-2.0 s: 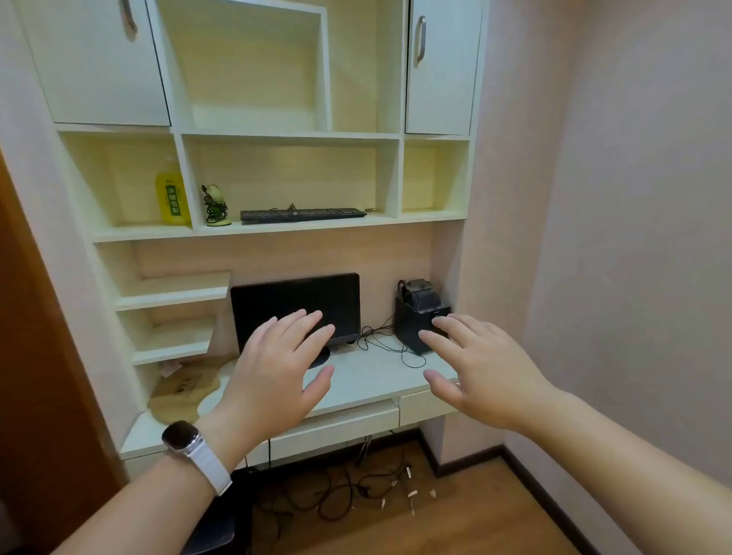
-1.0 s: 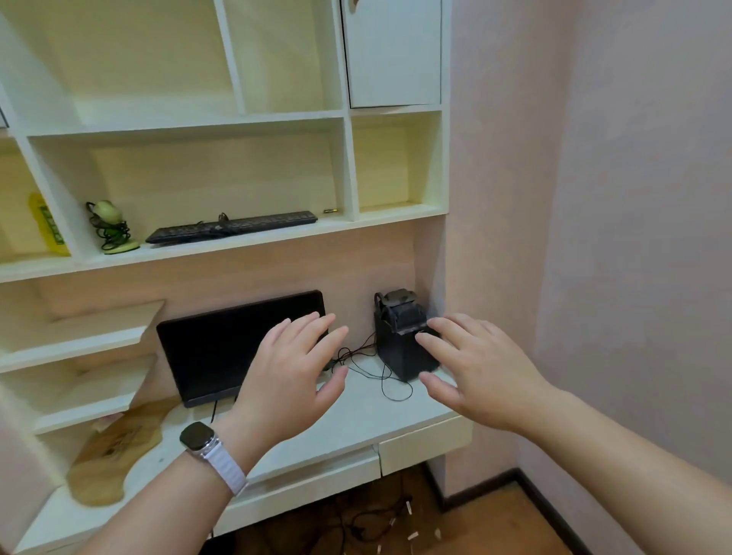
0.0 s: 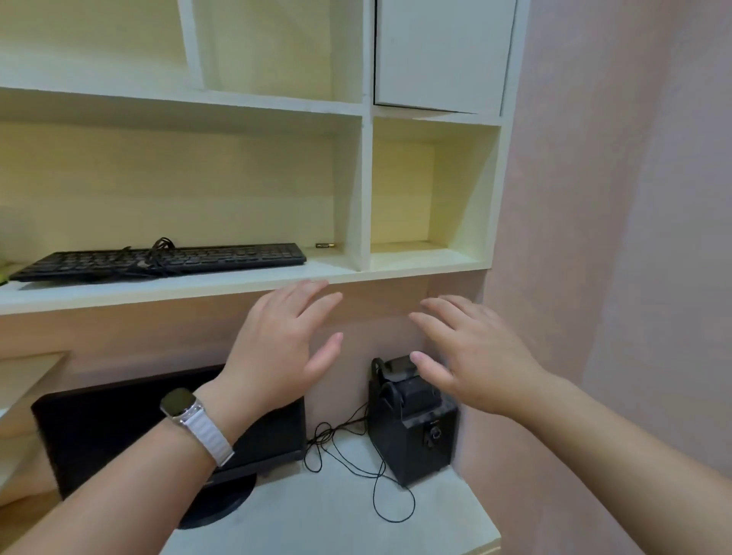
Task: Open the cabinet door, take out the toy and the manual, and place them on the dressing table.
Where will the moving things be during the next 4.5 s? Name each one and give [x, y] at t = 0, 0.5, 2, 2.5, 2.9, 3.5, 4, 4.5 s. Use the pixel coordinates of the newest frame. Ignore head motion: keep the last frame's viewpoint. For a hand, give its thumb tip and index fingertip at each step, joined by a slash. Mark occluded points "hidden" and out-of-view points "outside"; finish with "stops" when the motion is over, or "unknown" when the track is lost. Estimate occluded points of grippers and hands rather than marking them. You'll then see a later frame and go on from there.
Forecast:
white cabinet door with metal handle: [444, 49] [444, 49] outside outside outside outside stops
white and purple bubble gun toy: hidden hidden hidden [433, 61] [433, 61] [433, 61] [443, 68] [450, 42]
left hand: [336, 335]/[333, 300] [342, 228]/[339, 198] [372, 144]/[360, 102] [376, 143]/[370, 107] [379, 145]/[375, 109] [430, 94]/[426, 66] [445, 94]/[447, 55] [455, 58]/[458, 24]
right hand: [417, 354]/[419, 320] [406, 229]/[408, 203] [404, 92]/[401, 71] [495, 71]/[506, 45] [616, 68]/[634, 49] [539, 111]/[551, 102] [465, 141]/[468, 120] [448, 122]/[449, 106]

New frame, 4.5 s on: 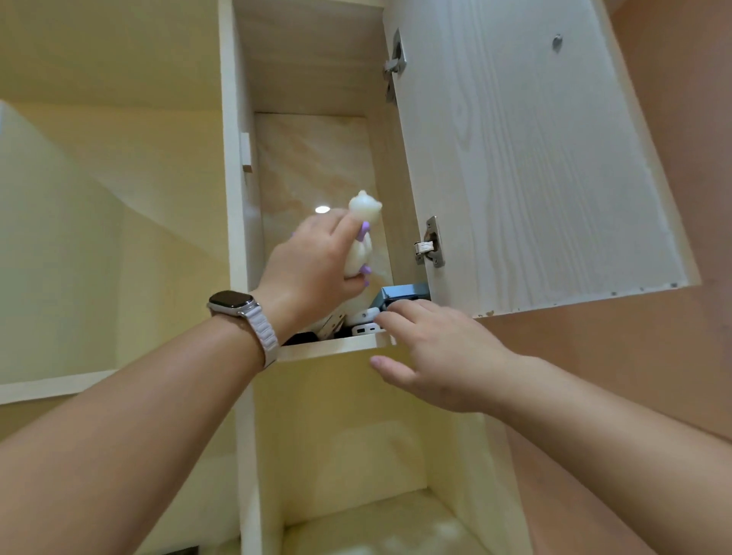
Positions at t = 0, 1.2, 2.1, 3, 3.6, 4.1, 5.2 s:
white and purple bubble gun toy: [356, 254] [248, 257] [236, 261] [243, 269] [138, 402] outside hidden
light blue box-shaped manual: [403, 293] [370, 303] [364, 307] [396, 237] [446, 428] outside hidden
left hand: [369, 269]/[360, 235] [270, 298]/[223, 223] [264, 296]/[210, 223] [269, 294]/[202, 232] [188, 428]/[93, 358] outside unknown
right hand: [369, 355]/[378, 324] [390, 310]/[393, 306] [374, 307]/[382, 303] [409, 286]/[431, 262] [399, 522]/[397, 462] outside unknown

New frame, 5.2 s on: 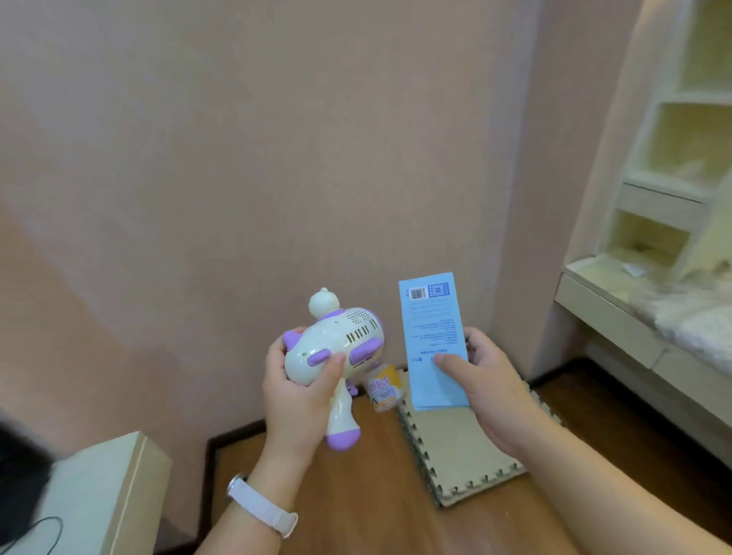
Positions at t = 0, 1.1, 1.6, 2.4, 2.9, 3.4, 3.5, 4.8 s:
white and purple bubble gun toy: [336, 344] [617, 262] [702, 255] outside outside outside outside outside
light blue box-shaped manual: [435, 341] [717, 294] outside outside outside outside outside outside
left hand: [343, 357]/[313, 335] [620, 271]/[603, 251] [700, 261]/[683, 247] outside outside outside outside outside
right hand: [436, 356]/[434, 342] [716, 300]/[719, 291] outside outside outside outside outside outside

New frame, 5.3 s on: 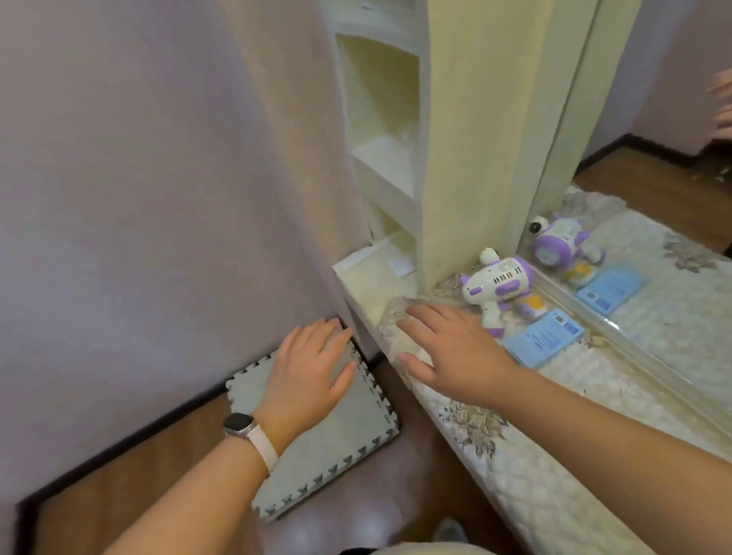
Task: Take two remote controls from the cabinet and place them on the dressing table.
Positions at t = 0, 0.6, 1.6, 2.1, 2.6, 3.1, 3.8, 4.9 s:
left hand: [349, 364]/[344, 335] outside unknown
right hand: [403, 354]/[405, 329] outside unknown

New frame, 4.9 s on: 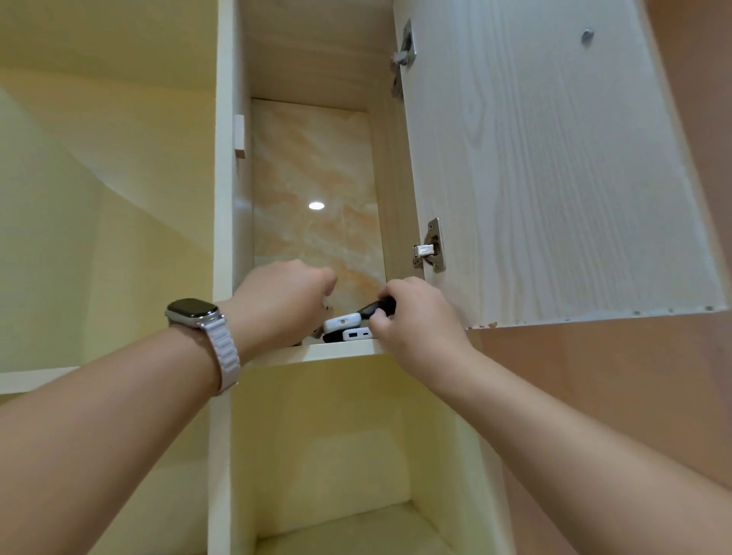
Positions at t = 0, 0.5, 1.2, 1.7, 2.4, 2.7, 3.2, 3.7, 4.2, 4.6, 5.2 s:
white remote control: [319, 327] [324, 307] [329, 325] [332, 425] hidden hidden hidden hidden hidden hidden hidden
black remote control: [380, 307] [402, 325] [434, 333] [449, 415] hidden hidden hidden hidden hidden hidden hidden
left hand: [323, 290]/[326, 284] [300, 316]/[299, 304] [331, 353]/[320, 352] [339, 471]/[324, 453] unknown
right hand: [381, 305]/[381, 305] [406, 355]/[427, 341] [442, 376]/[443, 367] [446, 484]/[452, 473] unknown

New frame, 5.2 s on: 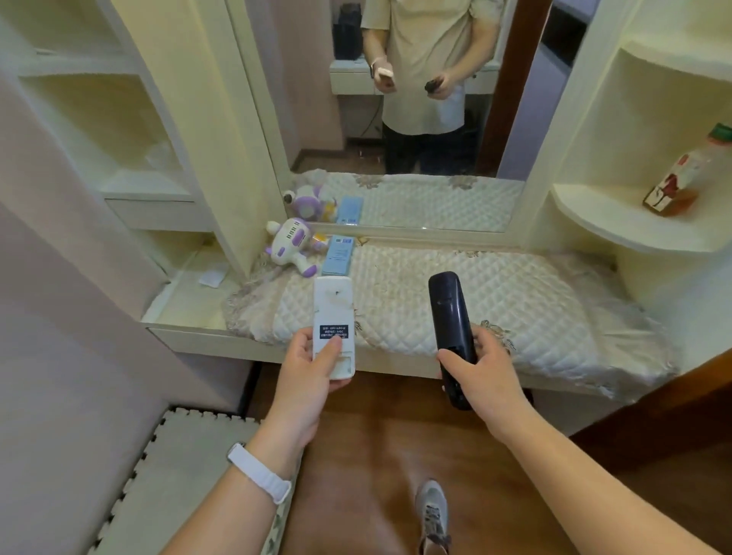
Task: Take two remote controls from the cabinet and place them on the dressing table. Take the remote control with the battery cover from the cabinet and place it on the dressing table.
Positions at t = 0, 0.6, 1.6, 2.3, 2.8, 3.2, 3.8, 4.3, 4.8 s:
white remote control: [334, 326] [367, 266] [368, 257] [368, 251] [370, 252] [370, 252] [370, 252] hidden hidden
black remote control: [453, 338] [454, 266] [395, 250] [396, 255] [400, 251] [400, 251] [400, 251] hidden hidden
left hand: [336, 337]/[333, 331] [373, 265]/[369, 263] [365, 256]/[365, 253] [370, 252]/[365, 247] [376, 244]/[363, 236] [362, 259]/[345, 252] [272, 394]/[242, 389] unknown
right hand: [439, 350]/[449, 331] [445, 274]/[451, 265] [389, 255]/[396, 254] [398, 257]/[402, 257] [406, 234]/[403, 227] [386, 240]/[377, 236] [293, 340]/[273, 332] outside unknown

